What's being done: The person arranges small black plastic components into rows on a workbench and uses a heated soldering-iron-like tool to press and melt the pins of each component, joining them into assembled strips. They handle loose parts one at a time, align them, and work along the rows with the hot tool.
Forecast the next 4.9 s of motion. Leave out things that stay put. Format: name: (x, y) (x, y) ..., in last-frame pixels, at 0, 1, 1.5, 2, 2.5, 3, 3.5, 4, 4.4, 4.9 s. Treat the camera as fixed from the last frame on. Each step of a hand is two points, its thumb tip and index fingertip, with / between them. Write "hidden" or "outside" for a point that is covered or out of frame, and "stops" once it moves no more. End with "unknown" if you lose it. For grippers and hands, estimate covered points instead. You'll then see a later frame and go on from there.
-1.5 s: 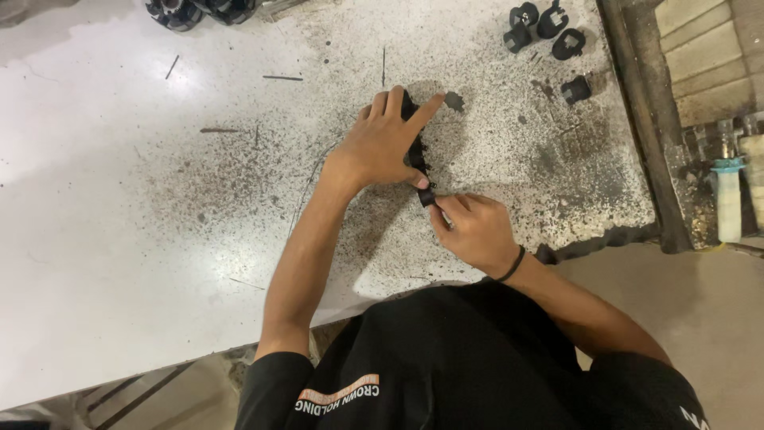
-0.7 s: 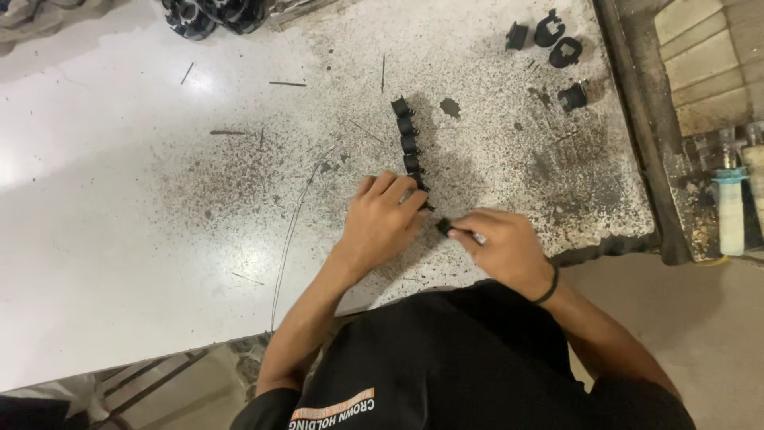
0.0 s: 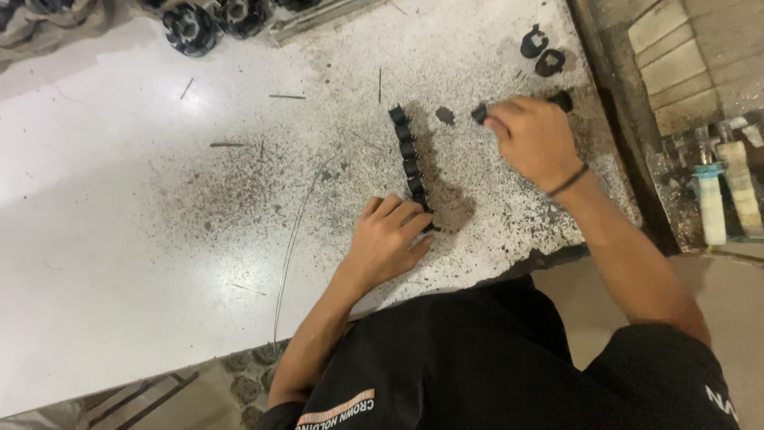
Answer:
black plastic bobbin: (427, 223) (461, 217) stops
black plastic bobbin: (480, 113) (458, 247) (466, 235) stops
black plastic bobbin: (549, 62) (570, 67) (436, 91) (429, 100) stops
black plastic bobbin: (534, 43) (534, 43) (534, 43) (566, 47) (442, 68) (423, 86) stops
black plastic bobbin: (561, 102) (561, 102) (561, 102) (561, 102) (561, 102) (594, 118) (431, 58) (422, 74) (434, 72) (434, 72)
cream-handled soldering iron: (740, 182) (740, 182) (740, 182) (740, 182) (740, 182) (740, 182) (740, 182) (740, 182) (740, 182) (756, 176)
left hand: (426, 235)/(424, 223) (452, 253)/(455, 245) (439, 158)/(440, 147) (434, 94)/(437, 73) (424, 81)/(429, 64) (423, 83)/(426, 65) (420, 47)/(423, 29) (418, 60)/(420, 43) (381, 116)/(368, 91) (357, 162)/(358, 157)
right hand: (489, 116)/(490, 114) (569, 91)/(580, 71) (445, 93)/(448, 89) (542, 46)/(572, 40) (440, 68)/(444, 59) (575, 110)/(591, 106) (435, 47)/(432, 36) (518, 133)/(515, 123) (712, 208)/(742, 198) (721, 198)/(744, 193)

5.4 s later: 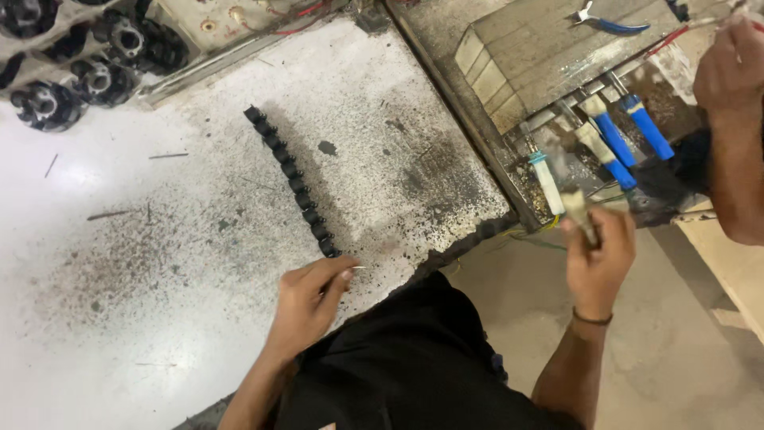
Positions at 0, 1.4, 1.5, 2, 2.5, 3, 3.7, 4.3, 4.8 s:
thin solder wire: (356, 268) (334, 260) (334, 261) (332, 276) (315, 247) (332, 247) (312, 221) (305, 212) (299, 203)
cream-handled soldering iron: (579, 215) (413, 286) (409, 287) (388, 295) (412, 268) (388, 263) (406, 239) (368, 245) (397, 218)
left hand: (346, 272)/(353, 263) (323, 273)/(324, 255) (322, 275)/(321, 259) (332, 282)/(330, 267) (303, 268)/(303, 241) (324, 262)/(321, 247) (300, 241)/(297, 217) (319, 239)/(315, 225) (292, 220)/(291, 202)
right hand: (568, 224)/(585, 217) (416, 295)/(419, 271) (413, 294)/(418, 273) (395, 302)/(396, 276) (421, 278)/(420, 251) (392, 270)/(399, 246) (414, 246)/(417, 224) (378, 253)/(379, 229) (406, 223)/(408, 197)

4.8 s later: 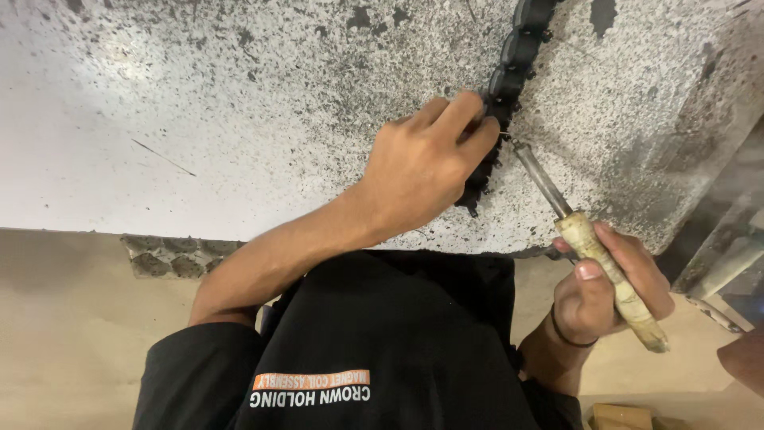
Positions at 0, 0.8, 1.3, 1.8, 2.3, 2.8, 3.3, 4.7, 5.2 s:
thin solder wire: (501, 134) hidden hidden hidden (341, 234) (344, 235) (348, 222) (338, 220) (346, 206)
cream-handled soldering iron: (597, 257) (618, 235) (601, 223) (631, 214) (622, 194) (616, 199) (658, 168) (675, 131) (679, 110)
left hand: (466, 139)/(490, 118) (483, 124)/(519, 99) (488, 112)/(499, 101) (494, 127)/(533, 108) (489, 80)/(507, 70) (507, 87)/(526, 70) outside outside outside
right hand: (591, 259)/(622, 233) (615, 241)/(656, 223) (587, 220)/(627, 197) (647, 228)/(655, 191) (627, 201)/(648, 171) (610, 193)/(629, 167) (673, 180)/(672, 149) (687, 137)/(695, 119) (680, 102)/(702, 78)

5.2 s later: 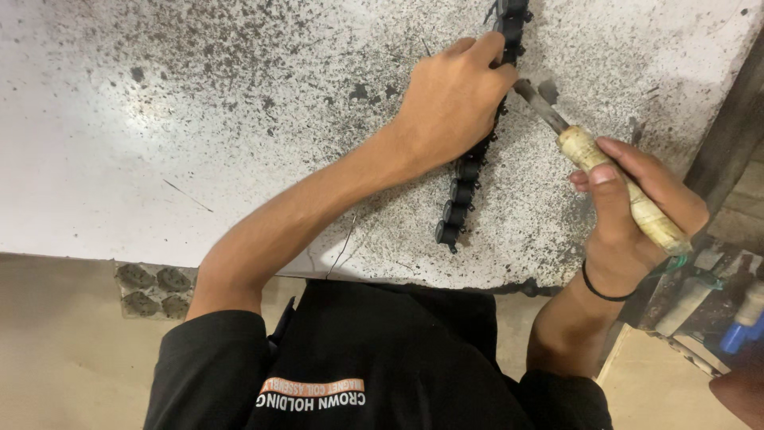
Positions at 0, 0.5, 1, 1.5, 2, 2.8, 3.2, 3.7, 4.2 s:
thin solder wire: (346, 241) (349, 243) (346, 237) (343, 232) (347, 231) (354, 227) (351, 224) (352, 228) hidden
cream-handled soldering iron: (600, 167) (602, 165) (631, 136) (627, 131) (622, 125) (653, 101) (641, 87) (635, 82) (656, 44)
right hand: (599, 162)/(613, 145) (594, 163)/(610, 138) (649, 142)/(664, 125) (641, 134)/(651, 121) (631, 126)/(642, 109) (679, 100)/(687, 79) (659, 84)/(655, 63) (648, 76)/(645, 52) (680, 41)/(673, 19)

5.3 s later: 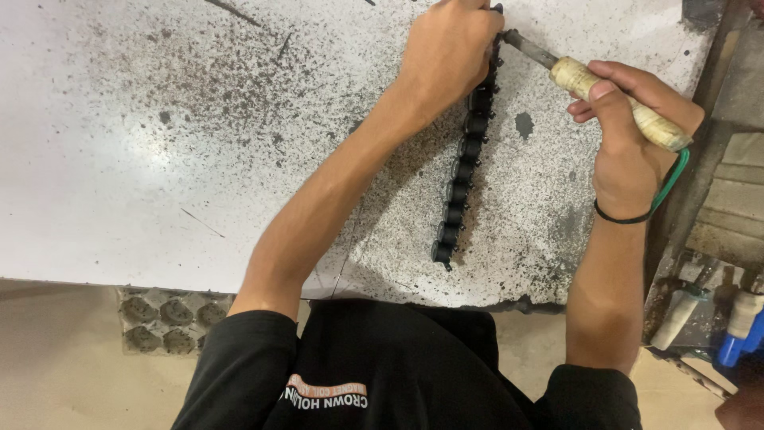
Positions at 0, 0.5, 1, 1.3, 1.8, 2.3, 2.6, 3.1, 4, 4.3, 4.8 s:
thin solder wire: (347, 257) (344, 265) (343, 266) (342, 267) (556, 24) (520, 263) (505, 365) (500, 378) (561, 300) (554, 351) (454, 266)
cream-handled soldering iron: (593, 88) (594, 93) (598, 96) (593, 95) (718, 355) (737, 354) (723, 323) stops
blue soldering iron with cream collar: hidden hidden hidden hidden outside outside outside outside (605, 336) (596, 369) (566, 367)
left hand: (484, 37)/(488, 32) (484, 21)/(483, 17) (479, 36)/(484, 32) (479, 36)/(484, 33) (512, 39)/(546, 30) (481, 287)/(499, 301) (481, 355)/(507, 368) (479, 365)/(506, 375) (558, 300)/(566, 297) (541, 343)/(553, 340) (435, 272)/(453, 263)
right hand: (602, 81)/(596, 62) (601, 84)/(596, 66) (606, 90)/(602, 71) (603, 90)/(597, 71) (716, 343)/(716, 323) (728, 372)/(704, 332) (699, 324)/(722, 323) (722, 297)/(741, 297) (525, 327)/(549, 337) (563, 364)/(572, 288) (507, 330)/(505, 306)

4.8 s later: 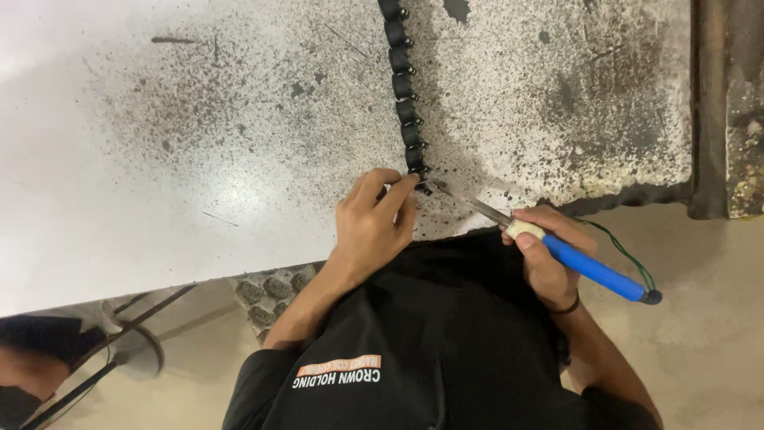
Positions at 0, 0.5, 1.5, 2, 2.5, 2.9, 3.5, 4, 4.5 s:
thin solder wire: (421, 182) (425, 181) (433, 180) (421, 186) (470, 238) (551, 252) (514, 191) (541, 195) (463, 220)
blue soldering iron with cream collar: (563, 251) (559, 259) (608, 247) outside outside outside outside outside hidden
blue soldering iron with ribbed blue collar: hidden hidden hidden hidden hidden (730, 260) (551, 186) (578, 193) (604, 214)
left hand: (407, 194)/(415, 178) (414, 194)/(419, 183) (419, 192)/(424, 180) (410, 193)/(412, 184) (455, 238)/(459, 232) (535, 255)/(545, 250) (536, 195)/(547, 187) (537, 196)/(547, 191) (450, 222)/(463, 215)
right hand: (524, 238)/(518, 214) (521, 239)/(517, 215) (594, 232)/(583, 215) outside unknown

